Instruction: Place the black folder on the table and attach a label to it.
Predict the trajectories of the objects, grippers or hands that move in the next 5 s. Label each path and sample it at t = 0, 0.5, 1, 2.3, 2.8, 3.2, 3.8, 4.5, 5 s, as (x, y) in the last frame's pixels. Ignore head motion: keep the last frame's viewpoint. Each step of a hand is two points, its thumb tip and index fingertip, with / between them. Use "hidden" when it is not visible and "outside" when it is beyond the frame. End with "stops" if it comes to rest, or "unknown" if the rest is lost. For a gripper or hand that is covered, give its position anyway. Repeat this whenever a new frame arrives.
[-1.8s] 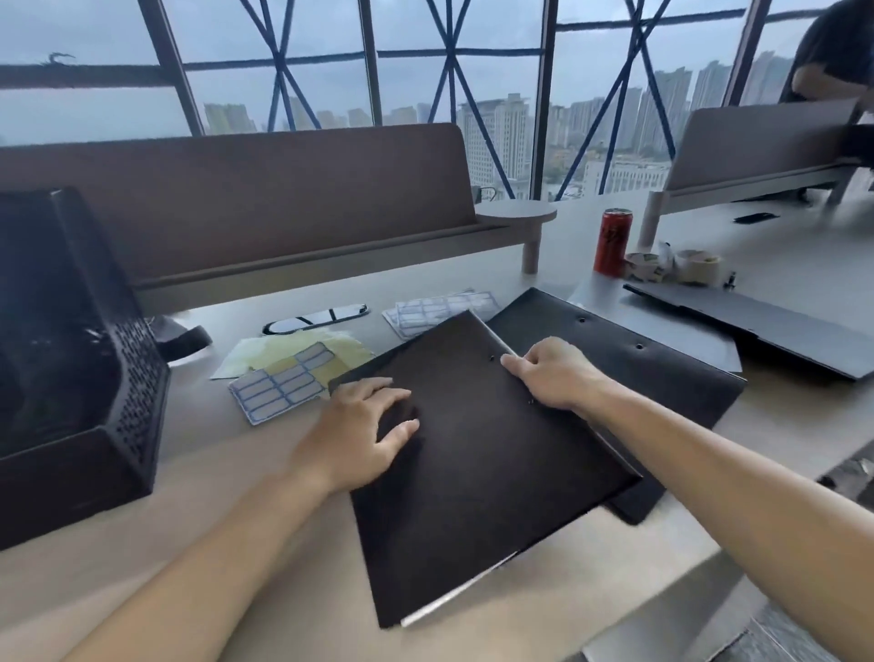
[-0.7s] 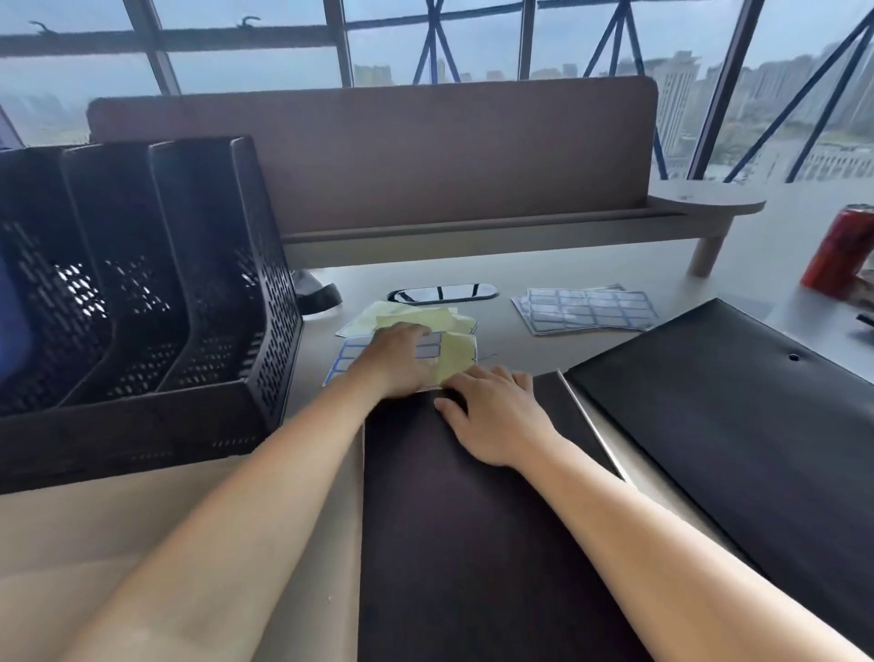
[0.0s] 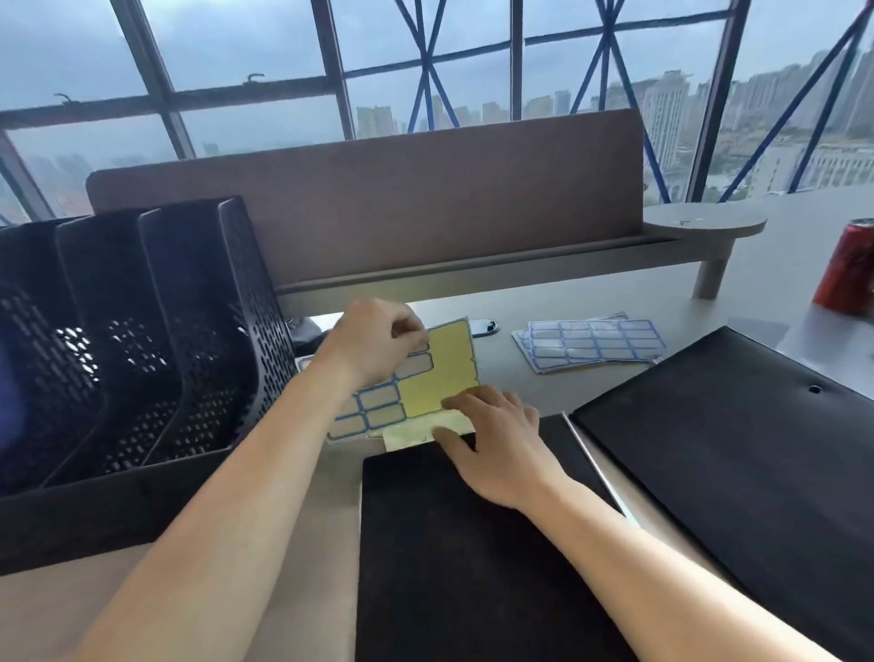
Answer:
black folder: (485, 560) (485, 560) (485, 560) (485, 560) (485, 560) (485, 560) (485, 560) (485, 560) (513, 576)
yellow sheet of blue-bordered labels: (396, 379) (471, 423) (473, 413) (422, 420) (418, 387) (439, 394) (429, 400) stops
white label with blue border: hidden (440, 360) (438, 355) (433, 341) (437, 349) (436, 374) (434, 368) (448, 355) (433, 360)
left hand: (427, 333)/(425, 338) (441, 314)/(451, 332) (438, 300)/(449, 331) (367, 392)/(370, 371) (372, 405)/(388, 389) (406, 403)/(412, 384) (423, 367)/(426, 371) (428, 345)/(444, 351) (358, 479)/(375, 427)
right hand: (436, 424)/(440, 397) (443, 326)/(447, 296) (439, 322)/(445, 313) (460, 344)/(445, 333) (453, 339)/(444, 345) (485, 317)/(449, 369) (481, 327)/(448, 371) (455, 351)/(449, 362) (445, 360)/(438, 370)

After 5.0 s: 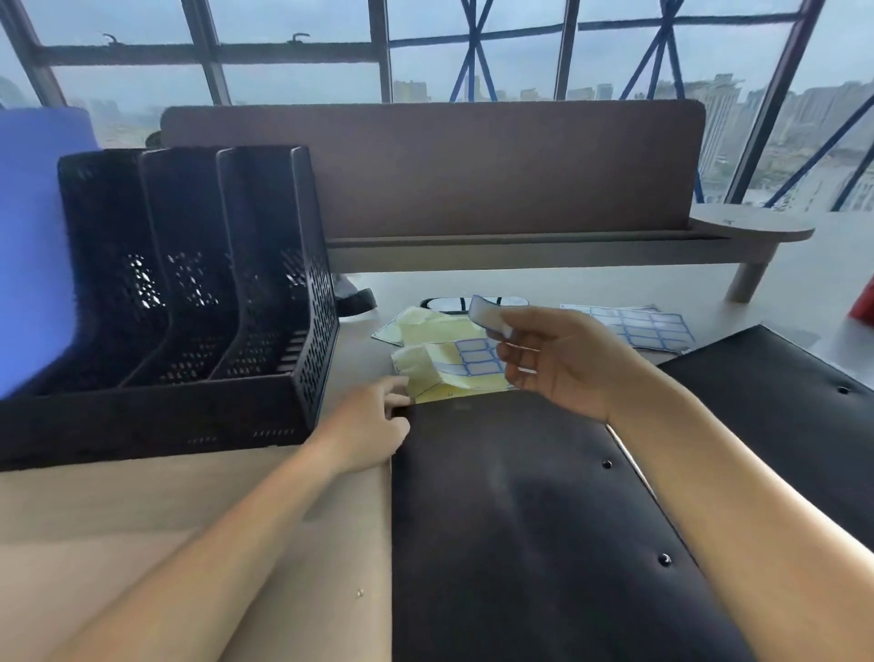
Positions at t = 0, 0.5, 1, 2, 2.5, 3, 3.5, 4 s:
black folder: (539, 519) (526, 515) (509, 497) (509, 494) (507, 495) stops
white label with blue border: (488, 315) (428, 365) (414, 397) (419, 400) (418, 403) (415, 405) stops
left hand: (398, 422)/(414, 378) (413, 415)/(429, 400) (408, 421)/(428, 397) (411, 413)/(430, 395) (413, 403)/(431, 397) (408, 390)/(424, 402) (402, 384)/(417, 409) (411, 396)/(422, 405)
right hand: (498, 317)/(491, 326) (425, 360)/(426, 364) (416, 392)/(423, 398) (421, 393)/(428, 401) (419, 394)/(426, 405) (411, 396)/(422, 408) (415, 395)/(407, 384) (416, 390)/(428, 379)

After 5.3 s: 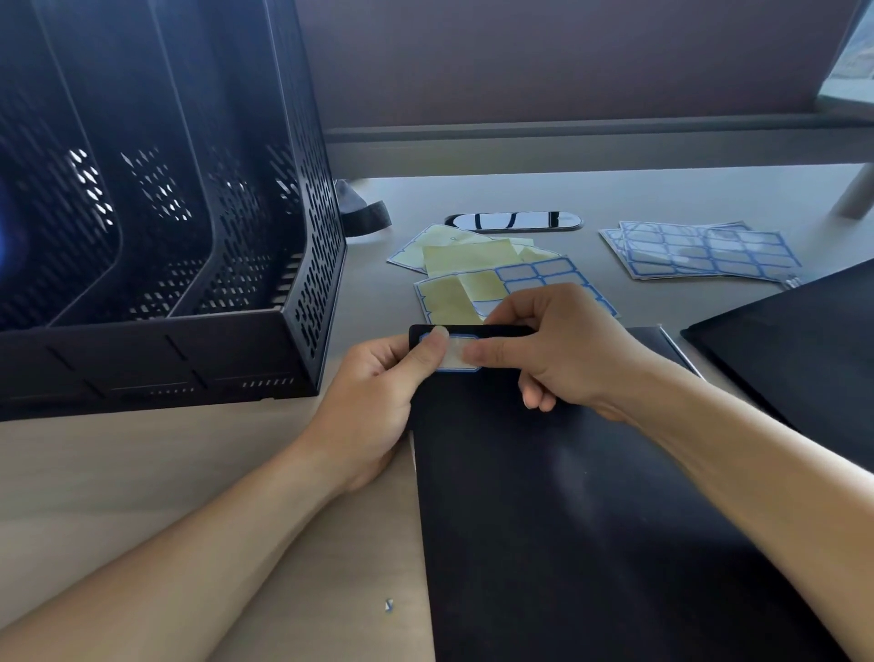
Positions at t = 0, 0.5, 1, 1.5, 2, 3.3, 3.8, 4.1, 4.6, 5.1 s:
black folder: (580, 478) (582, 482) (586, 482) (584, 486) (586, 488) (589, 490) (622, 532) (615, 505) (725, 374) outside
white label with blue border: (451, 352) (451, 354) (452, 356) (450, 359) (450, 361) (452, 359) (449, 358) (423, 336) (583, 77) hidden
left hand: (441, 338)/(475, 352) (452, 352)/(479, 348) (443, 343)/(477, 352) (444, 343)/(477, 349) (436, 328)/(473, 355) (446, 354)/(475, 351) (451, 340)/(466, 361) (428, 317)/(442, 346) (554, 198)/(495, 116) outside
right hand: (456, 350)/(481, 340) (449, 358)/(479, 332) (451, 353)/(478, 342) (443, 353)/(475, 342) (451, 348)/(478, 351) (457, 363)/(483, 361) (514, 291)/(518, 291) (657, 355)/(688, 336) outside outside

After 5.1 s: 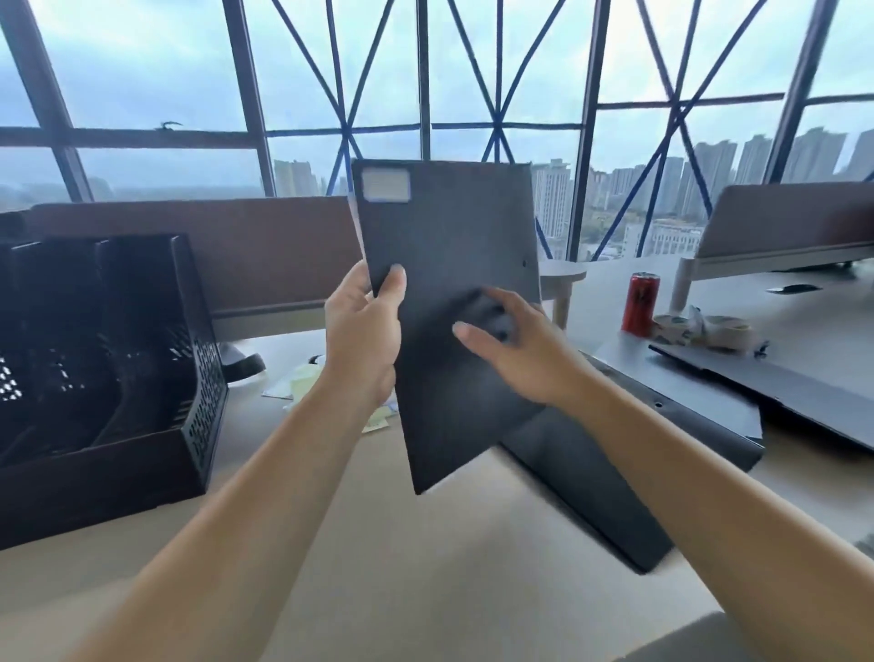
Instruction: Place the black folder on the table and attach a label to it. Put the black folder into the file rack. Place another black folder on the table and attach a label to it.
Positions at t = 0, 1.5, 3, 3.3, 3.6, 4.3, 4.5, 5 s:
black folder: (451, 307) outside outside outside outside hidden hidden hidden
black folder: (621, 457) hidden hidden hidden hidden (598, 439) (604, 437) (591, 447)
white label with blue border: (386, 184) outside outside outside outside hidden hidden hidden
left hand: (402, 271)/(415, 258) outside outside outside outside (498, 436)/(486, 415) (547, 470)/(521, 425) (528, 445)/(484, 406)
right hand: (455, 325)/(482, 282) outside outside outside outside (583, 395)/(605, 372) (618, 403)/(653, 390) (612, 384)/(636, 413)

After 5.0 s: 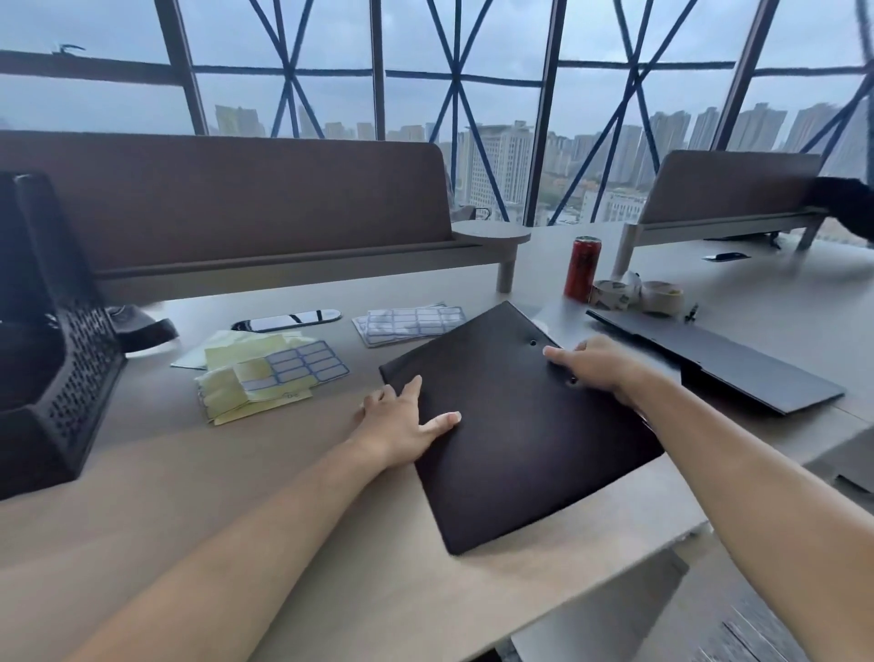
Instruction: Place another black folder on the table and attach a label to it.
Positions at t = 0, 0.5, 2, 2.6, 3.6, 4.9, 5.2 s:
black folder: (512, 416) (395, 498) (358, 454) stops
yellow sheet of blue-bordered labels: (289, 369) (289, 369) (291, 335) (319, 356) (340, 376) (205, 373) (187, 366)
white label with blue border: hidden hidden (284, 324) (315, 336) (315, 343) (316, 393) (338, 384)
left hand: (456, 414)/(415, 374) (378, 425)/(366, 397) (258, 347)/(268, 313) (307, 331)/(302, 308) (281, 329)/(285, 317) (251, 383)/(252, 391) (232, 380)/(229, 375)
right hand: (543, 350)/(565, 379) (443, 422)/(468, 424) (316, 314)/(326, 277) (305, 332)/(308, 322) (311, 322)/(308, 322) (323, 385)/(325, 384) (347, 379)/(349, 375)

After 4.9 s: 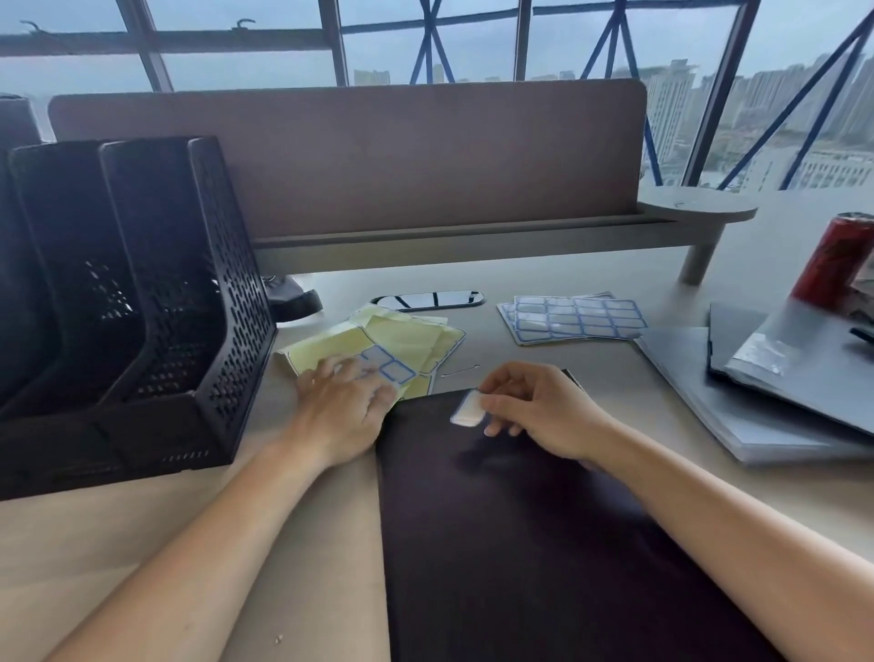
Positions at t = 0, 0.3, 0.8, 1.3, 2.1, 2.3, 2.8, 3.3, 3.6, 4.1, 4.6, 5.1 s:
black folder: (546, 525) (546, 525) (595, 560) (592, 532) (568, 485) (569, 483) (567, 481) (564, 482) (562, 481) (551, 483) (541, 486) (544, 482)
yellow sheet of blue-bordered labels: (348, 362) (331, 350) (335, 357) stops
white label with blue border: (470, 408) (496, 400) (518, 395) (458, 380) (443, 383) (445, 380) (444, 379) (442, 382) (440, 383) stops
left hand: (397, 384)/(393, 385) (375, 375)/(370, 364) (452, 428)/(442, 376) (448, 416)/(457, 379) (443, 409)/(460, 373) (442, 406)/(459, 376) (444, 405)/(463, 372) (431, 378)/(451, 377) (431, 373)/(446, 386) (419, 367)/(438, 401) (419, 368)/(406, 414) (426, 371)/(437, 395)
right hand: (478, 399)/(481, 398) (506, 394)/(511, 392) (533, 393)/(544, 391) (454, 388)/(477, 365) (445, 378)/(459, 385) (447, 375)/(461, 385) (445, 371)/(459, 385) (439, 375)/(453, 388) (438, 376)/(452, 390) (437, 377)/(440, 384) (440, 380)/(444, 381) (439, 376)/(467, 350)

